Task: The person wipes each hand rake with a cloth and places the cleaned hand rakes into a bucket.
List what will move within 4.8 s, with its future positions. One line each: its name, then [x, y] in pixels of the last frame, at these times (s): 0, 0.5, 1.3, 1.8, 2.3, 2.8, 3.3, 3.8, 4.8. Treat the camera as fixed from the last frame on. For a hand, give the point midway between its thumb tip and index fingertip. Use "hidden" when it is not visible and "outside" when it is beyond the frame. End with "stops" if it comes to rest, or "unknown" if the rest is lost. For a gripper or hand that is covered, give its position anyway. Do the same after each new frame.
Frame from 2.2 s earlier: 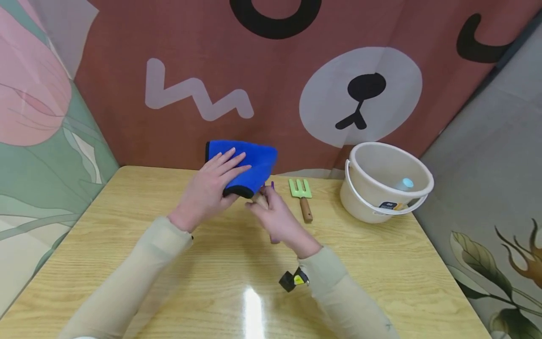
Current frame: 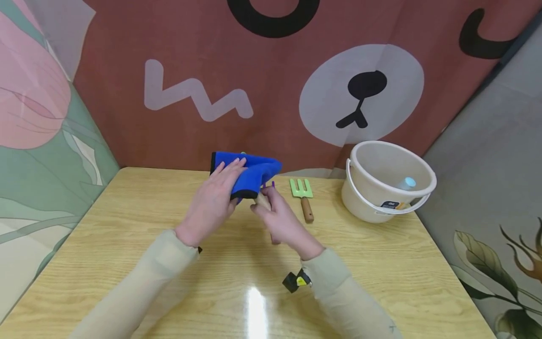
blue cloth with black trim: [250, 174] [230, 165] [179, 141] [190, 154] [215, 162] [220, 165] [227, 180] [240, 175] [245, 179]
green hand rake with pale wooden handle: [259, 198] [254, 192] [257, 189] [253, 190] [244, 192] [247, 194] [252, 186] [257, 177] [259, 178]
left hand: [246, 183] [214, 155] [164, 137] [179, 145] [202, 150] [209, 155] [216, 159] [231, 164] [239, 168]

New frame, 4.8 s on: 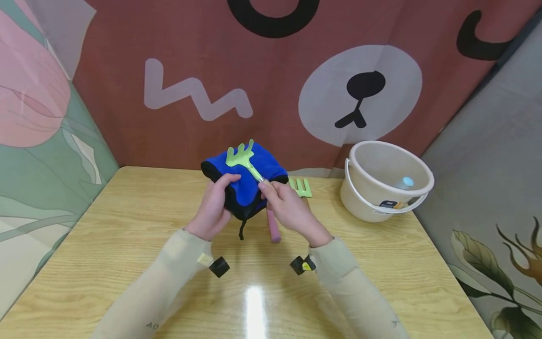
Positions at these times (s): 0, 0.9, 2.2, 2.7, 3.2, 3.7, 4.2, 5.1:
blue cloth with black trim: [245, 178] [225, 165] [230, 152] [227, 150] [234, 166] [244, 175] [247, 181] [225, 166]
left hand: [238, 167] [218, 152] [228, 150] [220, 143] [224, 150] [235, 160] [236, 163] [218, 147]

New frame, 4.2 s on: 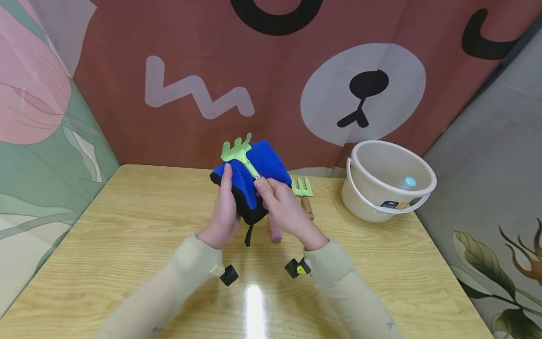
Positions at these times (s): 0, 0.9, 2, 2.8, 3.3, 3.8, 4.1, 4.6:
blue cloth with black trim: [248, 180] [227, 165] [213, 154] [210, 155] [207, 156] [207, 158] stops
green hand rake with pale wooden handle: [255, 174] [254, 181] [287, 170] [337, 140] [374, 133] [392, 143] [395, 148] [392, 167]
left hand: [237, 162] [219, 146] [193, 137] [191, 139] stops
right hand: [259, 191] [259, 198] [291, 183] [338, 153] [382, 140] [406, 143] [409, 146] [403, 155]

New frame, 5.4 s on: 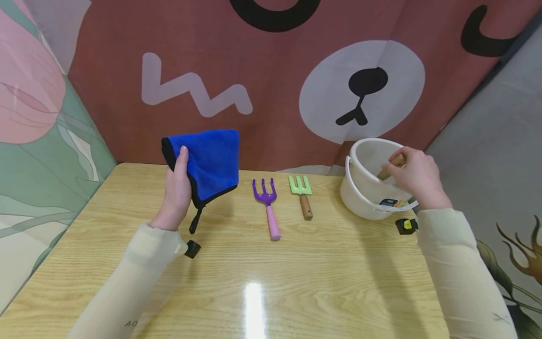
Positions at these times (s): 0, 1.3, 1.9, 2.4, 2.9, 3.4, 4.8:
left hand: [190, 147] [192, 148] [193, 149] [191, 149] [194, 149] [194, 149] [205, 156]
right hand: [391, 163] [383, 172] [383, 171] [384, 157] [364, 145] [329, 157] [273, 216]

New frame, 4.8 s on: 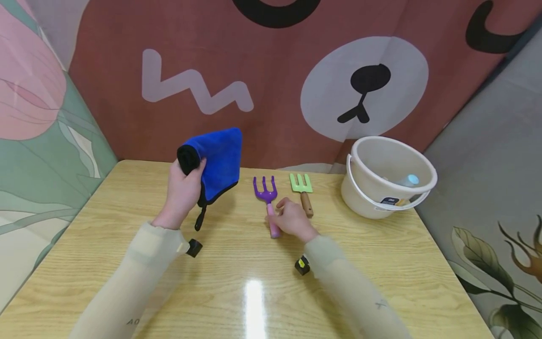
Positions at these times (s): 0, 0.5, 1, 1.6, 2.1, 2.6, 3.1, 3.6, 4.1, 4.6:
blue cloth with black trim: [216, 163] [217, 163] [217, 163] [216, 162] [206, 145] [236, 161] [244, 162] [248, 169] stops
purple hand rake with pink handle: [269, 205] [273, 206] [278, 204] [275, 190] [269, 191] [261, 189] stops
left hand: [206, 154] [207, 154] [206, 153] [204, 151] [199, 141] [233, 162] [252, 175] [254, 178] [257, 184] [253, 181]
right hand: [274, 214] [276, 213] [280, 206] [277, 193] [270, 196] [262, 194] stops

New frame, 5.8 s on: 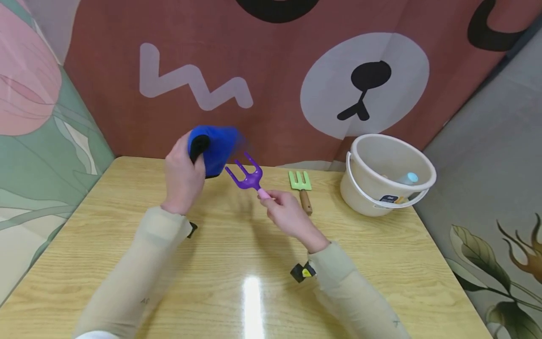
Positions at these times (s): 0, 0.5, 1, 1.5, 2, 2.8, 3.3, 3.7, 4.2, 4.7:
blue cloth with black trim: [213, 151] [231, 172] [229, 158] [231, 156] [231, 159] [237, 166] [246, 175] [242, 171] [228, 179] [238, 185]
purple hand rake with pink handle: [260, 191] [257, 192] [255, 187] [256, 184] [255, 186] [261, 192] [263, 183] [269, 177] [282, 165] [269, 169]
left hand: [203, 139] [231, 165] [241, 164] [246, 165] [247, 168] [253, 177] [249, 178] [241, 180] [218, 175] [229, 169]
right hand: [260, 196] [258, 197] [255, 195] [256, 193] [256, 193] [257, 194] [262, 189] [270, 183] [280, 173] [269, 173]

